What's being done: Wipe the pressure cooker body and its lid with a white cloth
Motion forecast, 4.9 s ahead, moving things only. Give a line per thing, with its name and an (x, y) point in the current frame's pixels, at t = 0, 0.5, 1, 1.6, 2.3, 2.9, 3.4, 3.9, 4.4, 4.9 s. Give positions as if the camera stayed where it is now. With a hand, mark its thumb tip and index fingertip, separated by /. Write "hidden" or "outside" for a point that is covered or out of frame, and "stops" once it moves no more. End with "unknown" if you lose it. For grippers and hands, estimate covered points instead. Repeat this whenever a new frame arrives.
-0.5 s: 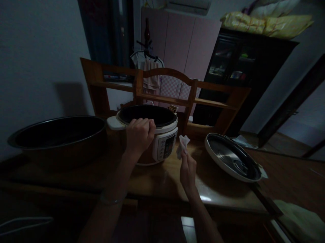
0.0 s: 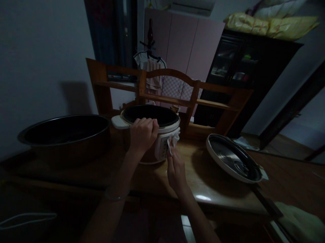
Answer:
white cloth: (173, 142) (166, 153) (167, 157) (165, 160) (165, 162) stops
right hand: (171, 154)/(169, 140) (166, 168)/(162, 152) (167, 171)/(165, 154) (166, 173)/(161, 158) (166, 175)/(161, 160) (165, 176)/(160, 161) stops

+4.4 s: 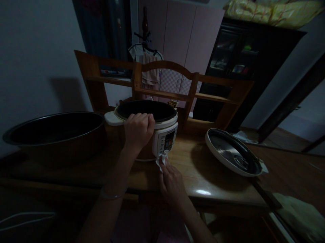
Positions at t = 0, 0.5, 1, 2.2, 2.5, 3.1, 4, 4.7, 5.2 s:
white cloth: (162, 160) (162, 160) (169, 160) (158, 137) (154, 145) (160, 157) (181, 132) (175, 148) (168, 157)
right hand: (162, 174)/(158, 159) (162, 174)/(157, 160) (171, 174)/(165, 160) (155, 155)/(152, 137) (152, 161)/(145, 147) (166, 174)/(155, 164) (182, 134)/(176, 131) (177, 145)/(174, 148) (174, 153)/(171, 155)

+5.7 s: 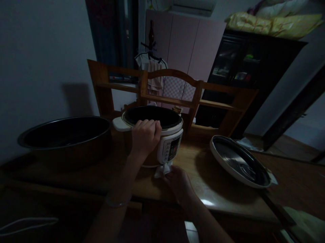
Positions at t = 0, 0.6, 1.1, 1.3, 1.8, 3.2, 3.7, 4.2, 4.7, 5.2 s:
white cloth: (163, 171) (151, 162) (192, 146) (178, 140) (169, 152) (183, 142) (183, 147) (180, 152) (182, 141) (174, 149)
right hand: (170, 167)/(167, 166) (159, 160)/(154, 158) (196, 158)/(188, 151) (178, 153)/(175, 139) (165, 170)/(162, 155) (183, 150)/(176, 151) (181, 156)/(174, 158) (180, 162)/(173, 166) (180, 151)/(174, 143) (171, 165)/(168, 151)

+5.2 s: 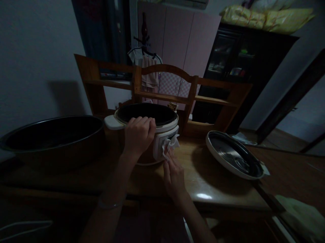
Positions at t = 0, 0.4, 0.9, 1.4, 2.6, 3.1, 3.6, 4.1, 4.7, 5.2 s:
white cloth: (170, 146) (168, 150) (165, 178) (167, 169) (173, 173) (193, 167) (196, 168) (202, 164) (205, 158) (181, 146)
pressure cooker body: (147, 133) (147, 134) (148, 133) (147, 133) (147, 133) (147, 134) (155, 137) (161, 138) (160, 136) (160, 134)
left hand: (154, 121)/(152, 128) (153, 121)/(151, 128) (153, 121)/(151, 129) (153, 121)/(152, 128) (152, 119)/(151, 128) (151, 116)/(150, 125) (149, 118)/(149, 130) (146, 115)/(148, 124) (141, 113)/(143, 120) (140, 113)/(143, 121)
right hand: (166, 162)/(164, 148) (164, 168)/(161, 154) (177, 166)/(175, 184) (162, 150)/(173, 162) (176, 155)/(182, 171) (198, 168)/(196, 167) (202, 169)/(199, 167) (207, 172)/(204, 162) (206, 160)/(203, 156) (176, 159)/(174, 147)

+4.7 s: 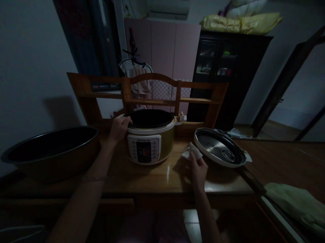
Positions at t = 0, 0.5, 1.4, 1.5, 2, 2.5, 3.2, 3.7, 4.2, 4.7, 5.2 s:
white cloth: (192, 153) (168, 144) (170, 149) (172, 150) (171, 148) (171, 146) (170, 146) (168, 148) (167, 138) (170, 145) (166, 144)
pressure cooker body: (150, 137) (149, 135) (143, 130) (143, 129) (144, 131) stops
right hand: (192, 154)/(192, 151) (164, 156)/(162, 146) (165, 156)/(169, 148) (165, 155)/(170, 149) unknown

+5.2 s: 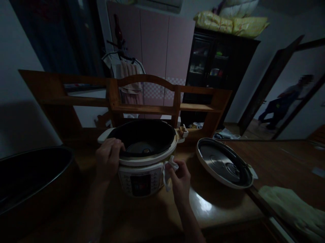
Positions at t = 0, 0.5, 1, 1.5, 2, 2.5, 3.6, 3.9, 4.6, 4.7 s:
white cloth: (170, 171) (170, 169) (169, 170) (168, 170) (167, 175) (170, 174) (192, 185) (191, 192) (192, 177) (193, 176)
right hand: (169, 165)/(171, 163) (170, 174)/(181, 166) (172, 174)/(174, 165) (171, 174)/(171, 165) (174, 177)/(171, 174) (175, 169)/(175, 164) (198, 181)/(199, 177) (198, 180)/(199, 179) (207, 180)/(205, 174) (205, 181)/(204, 174)

